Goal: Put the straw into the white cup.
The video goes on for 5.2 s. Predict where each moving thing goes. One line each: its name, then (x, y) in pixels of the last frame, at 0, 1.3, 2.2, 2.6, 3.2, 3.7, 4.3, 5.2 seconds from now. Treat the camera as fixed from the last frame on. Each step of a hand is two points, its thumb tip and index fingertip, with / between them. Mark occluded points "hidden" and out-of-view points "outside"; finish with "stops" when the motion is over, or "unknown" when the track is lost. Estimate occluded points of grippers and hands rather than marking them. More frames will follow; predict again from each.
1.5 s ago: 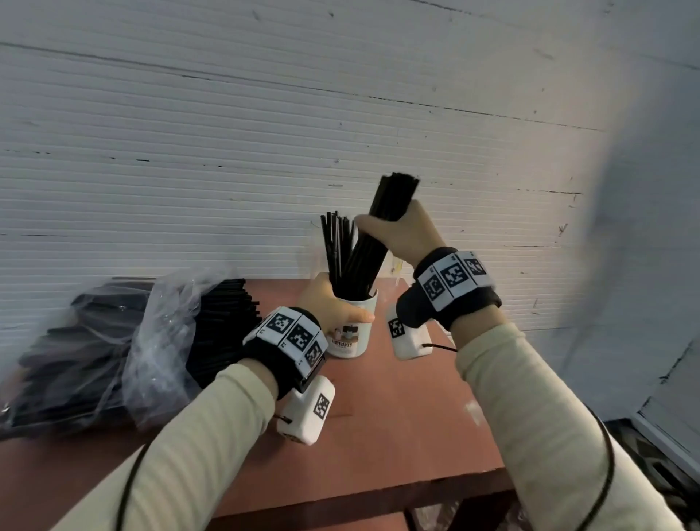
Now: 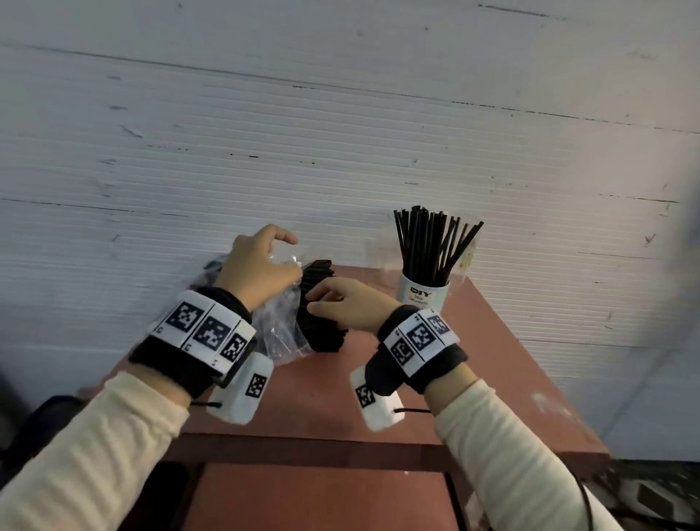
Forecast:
clear plastic bag of black straws: (273, 310) (264, 313) (255, 306) stops
bundle of black straws: hidden (316, 310) (365, 312) (413, 282) (420, 316) (441, 307) (510, 223) (434, 248)
left hand: (301, 267)/(298, 242) (271, 303)/(284, 259) (368, 343)/(369, 287) (422, 299)/(403, 302) (452, 334)/(444, 327) (475, 334)/(448, 356) (469, 285)/(430, 232) (438, 308)/(412, 270)
right hand: (305, 305)/(304, 299) (318, 310)/(321, 302) (385, 309)/(379, 304) (440, 252)/(432, 235) (414, 261)/(408, 246) (432, 305)/(435, 268) (487, 210)/(494, 221) (422, 225)/(442, 212)

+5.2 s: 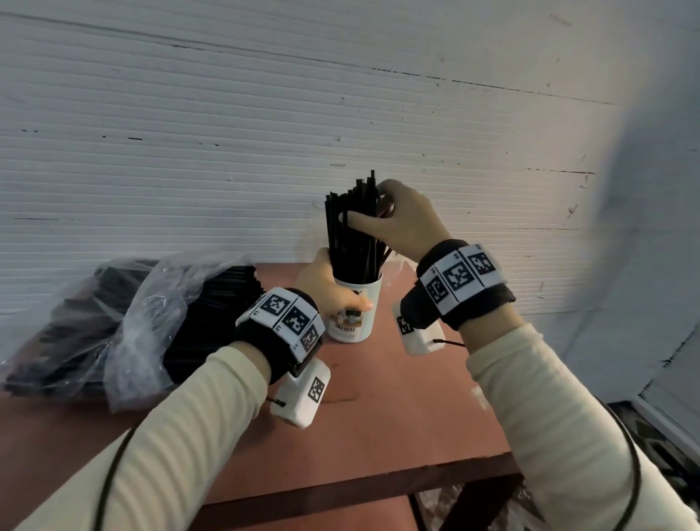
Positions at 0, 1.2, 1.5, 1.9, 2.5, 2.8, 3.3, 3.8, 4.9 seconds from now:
white printed cup: (353, 311) (325, 330) stops
clear plastic bag of black straws: (137, 331) (137, 331) (151, 339) (150, 335) (156, 332) (159, 332) (162, 330) (142, 327) (142, 327)
bundle of black straws: hidden hidden (199, 348) (201, 341) (208, 324) (210, 317) (225, 313) (273, 305) (278, 267)
left hand: (371, 307)/(342, 265) (205, 260)/(225, 229) (172, 326)/(176, 290) (153, 328)/(165, 282) (157, 324)/(166, 271) (158, 321)/(166, 270) (160, 318)/(163, 268) (272, 329)/(275, 297) (293, 291)/(286, 279)
right hand: (344, 213)/(367, 196) (256, 278)/(244, 268) (184, 379)/(192, 334) (220, 355)/(212, 325) (232, 315)/(217, 303) (231, 306)/(213, 297) (254, 295)/(240, 288) (289, 294)/(272, 286) (321, 256)/(313, 247)

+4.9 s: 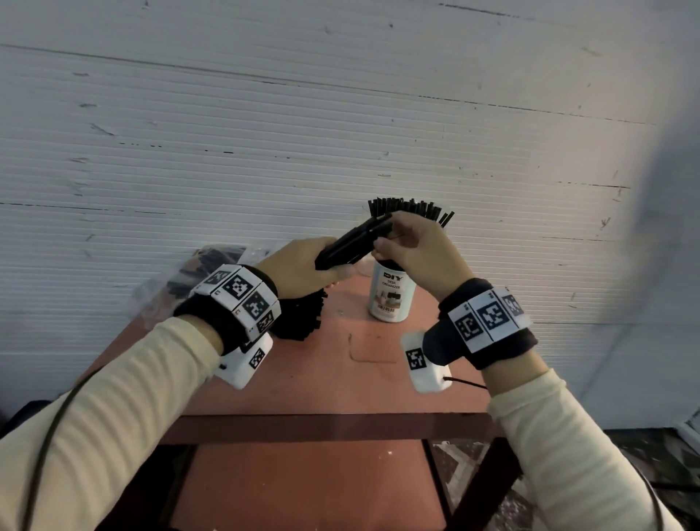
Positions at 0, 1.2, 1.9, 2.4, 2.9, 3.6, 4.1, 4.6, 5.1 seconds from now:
bundle of black straws: (345, 250) (395, 299) (418, 273) (445, 202) (429, 210) (416, 223) (414, 228) (408, 242) (406, 242)
left hand: (355, 268)/(349, 260) (439, 306)/(411, 334) (447, 299)/(433, 290) (424, 280)/(385, 243) (419, 281)/(409, 253) (417, 282)/(399, 245) stops
right hand: (377, 242)/(371, 235) (386, 247)/(388, 221) (412, 248)/(417, 252) (446, 173)/(452, 183) (420, 186)/(439, 198) (408, 176)/(438, 137) (418, 185)/(408, 161) (412, 207)/(401, 197) (416, 182)/(409, 168)

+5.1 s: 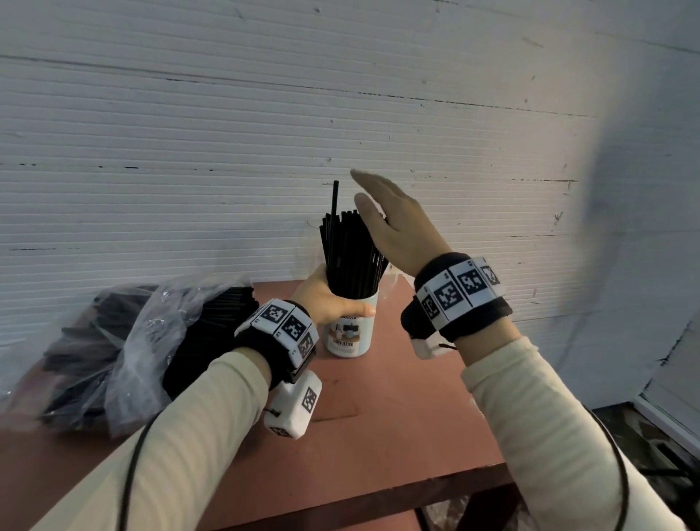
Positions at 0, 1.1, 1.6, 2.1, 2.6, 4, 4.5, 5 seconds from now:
white printed cup: (350, 326) (336, 340) stops
bundle of black straws: hidden hidden (196, 343) (176, 337) (185, 317) (242, 288) (232, 296) (262, 260)
left hand: (377, 311)/(354, 271) (231, 267)/(239, 241) (154, 361)/(169, 313) (139, 322)/(147, 284) (143, 324)/(147, 290) (252, 299)/(245, 300) (251, 298)/(236, 308) (314, 259)/(291, 292)
right hand: (360, 194)/(352, 177) (289, 252)/(273, 254) (190, 362)/(199, 334) (179, 347)/(153, 334) (189, 321)/(168, 296) (261, 305)/(287, 287) (271, 310)/(266, 311) (275, 181)/(258, 119)

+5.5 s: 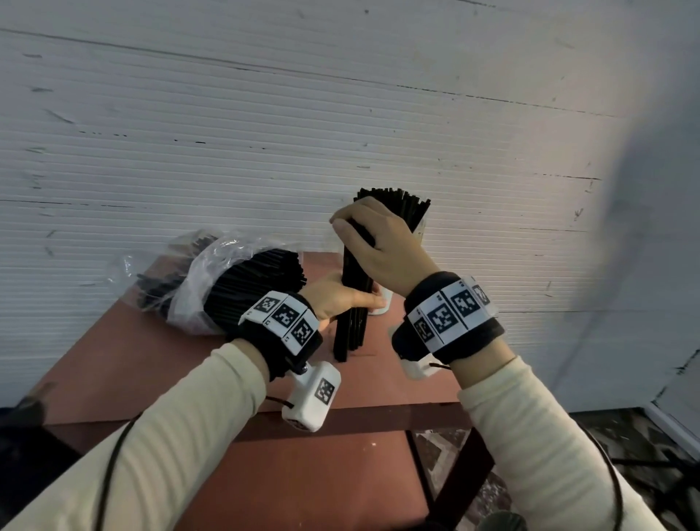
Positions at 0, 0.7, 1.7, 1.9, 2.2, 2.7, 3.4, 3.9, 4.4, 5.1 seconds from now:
bundle of black straws: (354, 290) (382, 288) (412, 198) (412, 197) (410, 196) (414, 201) (410, 207) (402, 211) (396, 212) (389, 228)
left hand: (390, 307)/(383, 298) (415, 320)/(399, 329) (386, 282)/(381, 251) (388, 285)/(385, 256) (401, 269)/(393, 250) (398, 269)/(391, 249) (384, 272)/(391, 252) (386, 282)/(392, 248) (384, 282)/(375, 245) (381, 281)/(375, 250)
right hand: (340, 219)/(334, 223) (360, 276)/(369, 277) (398, 180)/(409, 191) (397, 180)/(408, 190) (393, 179)/(405, 191) (399, 186)/(407, 196) (386, 194)/(403, 202) (377, 206)/(397, 196) (404, 163)/(425, 124) (398, 198)/(398, 178)

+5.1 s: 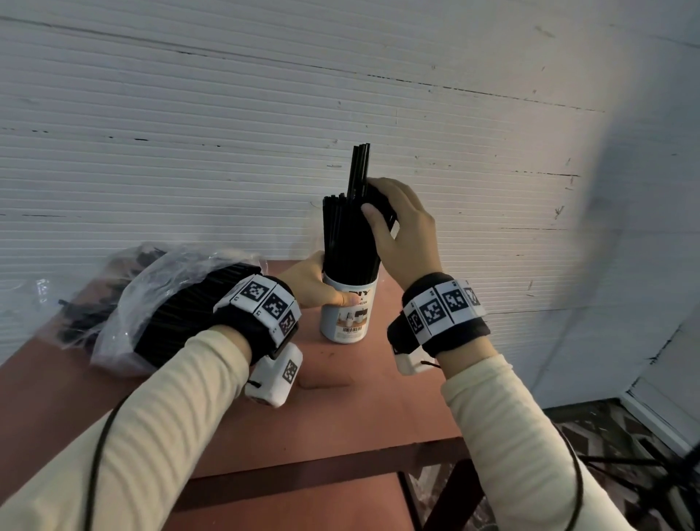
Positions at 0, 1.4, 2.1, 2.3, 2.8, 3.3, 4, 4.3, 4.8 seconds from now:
white printed cup: (348, 311) (340, 313) (338, 311) (337, 311) (337, 312) (337, 312) (337, 310) (333, 310) (287, 269)
clear plastic bag of black straws: (155, 309) (155, 309) (155, 309) (155, 309) (155, 309) (155, 309) (155, 309) (155, 309) (169, 314)
left hand: (355, 298)/(348, 260) (360, 301)/(335, 257) (351, 298)/(336, 262) (355, 299)/(333, 261) (351, 299)/(339, 265) (352, 300)/(341, 265) (324, 263)/(301, 214) (213, 219)/(205, 187) (195, 292)/(202, 261)
right hand: (371, 204)/(371, 180) (354, 182)/(347, 151) (360, 218)/(339, 190) (369, 207)/(360, 172) (366, 219)/(356, 196) (367, 217)/(356, 187) (337, 269)/(380, 224) (326, 300)/(347, 265) (273, 259)/(302, 236)

